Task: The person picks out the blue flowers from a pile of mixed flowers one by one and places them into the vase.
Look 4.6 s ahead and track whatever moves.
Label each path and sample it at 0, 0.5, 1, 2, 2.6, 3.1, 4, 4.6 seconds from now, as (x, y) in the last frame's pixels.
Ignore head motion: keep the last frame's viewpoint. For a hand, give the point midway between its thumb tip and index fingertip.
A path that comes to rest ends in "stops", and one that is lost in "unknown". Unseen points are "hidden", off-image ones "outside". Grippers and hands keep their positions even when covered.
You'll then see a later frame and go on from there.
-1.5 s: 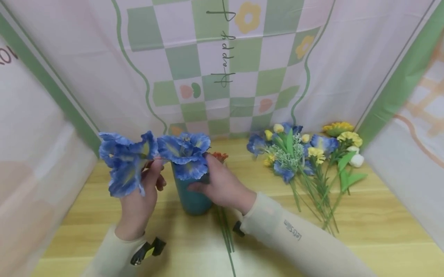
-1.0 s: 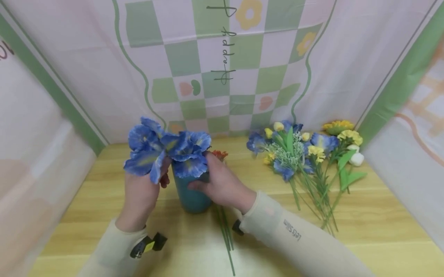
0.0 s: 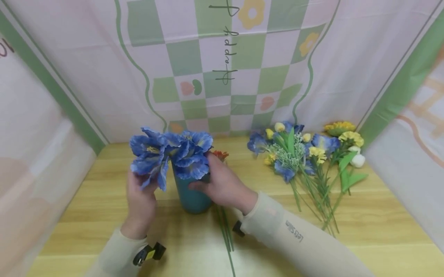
blue iris flower: (153, 155) (164, 155) (159, 161) stops
white tulip with green leaves: (347, 179) (347, 179) (347, 179) (347, 179) (359, 162) (366, 152) (292, 138) (238, 184)
left hand: (162, 168) (168, 168) (184, 175) (195, 174) stops
right hand: (201, 170) (200, 168) (199, 169) (319, 176) unknown

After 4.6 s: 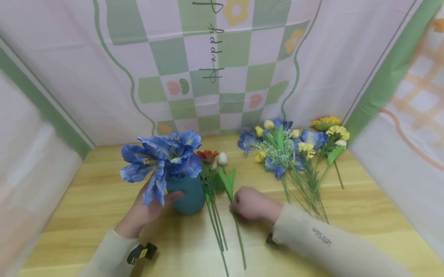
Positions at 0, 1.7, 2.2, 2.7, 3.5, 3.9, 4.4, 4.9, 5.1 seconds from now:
white tulip with green leaves: (334, 154) (334, 154) (334, 154) (340, 149) (340, 133) (280, 137) (224, 170) (219, 178) (219, 178)
right hand: (245, 210) (302, 176) (334, 182) (340, 170) (338, 157) (287, 169) (237, 202) (228, 208) (230, 205)

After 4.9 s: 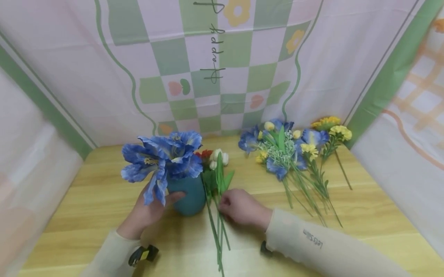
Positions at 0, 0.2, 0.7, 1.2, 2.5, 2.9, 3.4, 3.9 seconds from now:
yellow carnation: (339, 135) (339, 135) (339, 135) (340, 135) (342, 120) (345, 109) (336, 126) (336, 124)
right hand: (229, 208) (231, 205) (272, 171) (335, 167) (341, 158) (337, 156) (337, 180) (339, 165)

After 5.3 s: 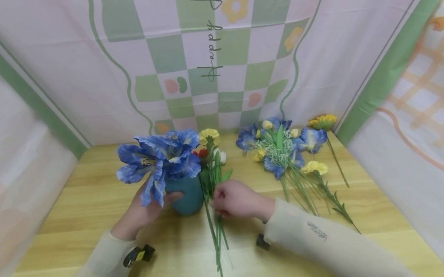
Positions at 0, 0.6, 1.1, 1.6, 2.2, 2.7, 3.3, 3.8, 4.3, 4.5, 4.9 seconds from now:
yellow carnation: (315, 169) (315, 169) (315, 169) (315, 169) (317, 167) (335, 141) (296, 117) (232, 127) (207, 150) stops
right hand: (224, 205) (223, 209) (271, 193) (348, 193) (355, 214) (354, 192) (296, 168) (242, 171) (217, 194) (225, 197) (268, 183)

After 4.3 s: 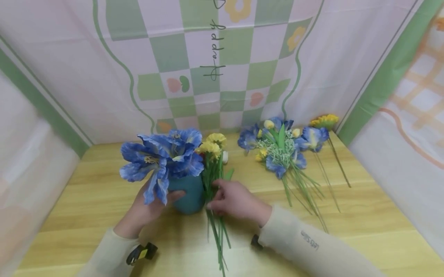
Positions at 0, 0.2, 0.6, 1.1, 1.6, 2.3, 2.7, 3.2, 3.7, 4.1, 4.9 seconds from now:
yellow sunflower: (325, 122) (325, 122) (325, 122) (325, 122) (325, 122) (328, 124) (334, 127) (338, 93) (268, 106) (234, 152) (235, 157)
right hand: (219, 193) (227, 196) (270, 182) (344, 155) (358, 171) (352, 172) (347, 172) (336, 151) (282, 170) (250, 204) (240, 190)

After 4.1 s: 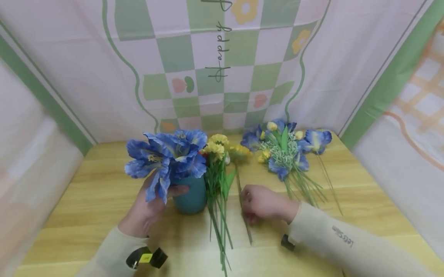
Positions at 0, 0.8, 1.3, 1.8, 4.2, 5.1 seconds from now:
blue iris flower: (317, 142) (317, 142) (317, 142) (317, 142) (331, 126) (296, 105)
left hand: (193, 173) (193, 171) (195, 172) (193, 171) (193, 172) (189, 187)
right hand: (252, 205) (242, 191) (243, 192) (272, 187) (347, 167) (252, 160)

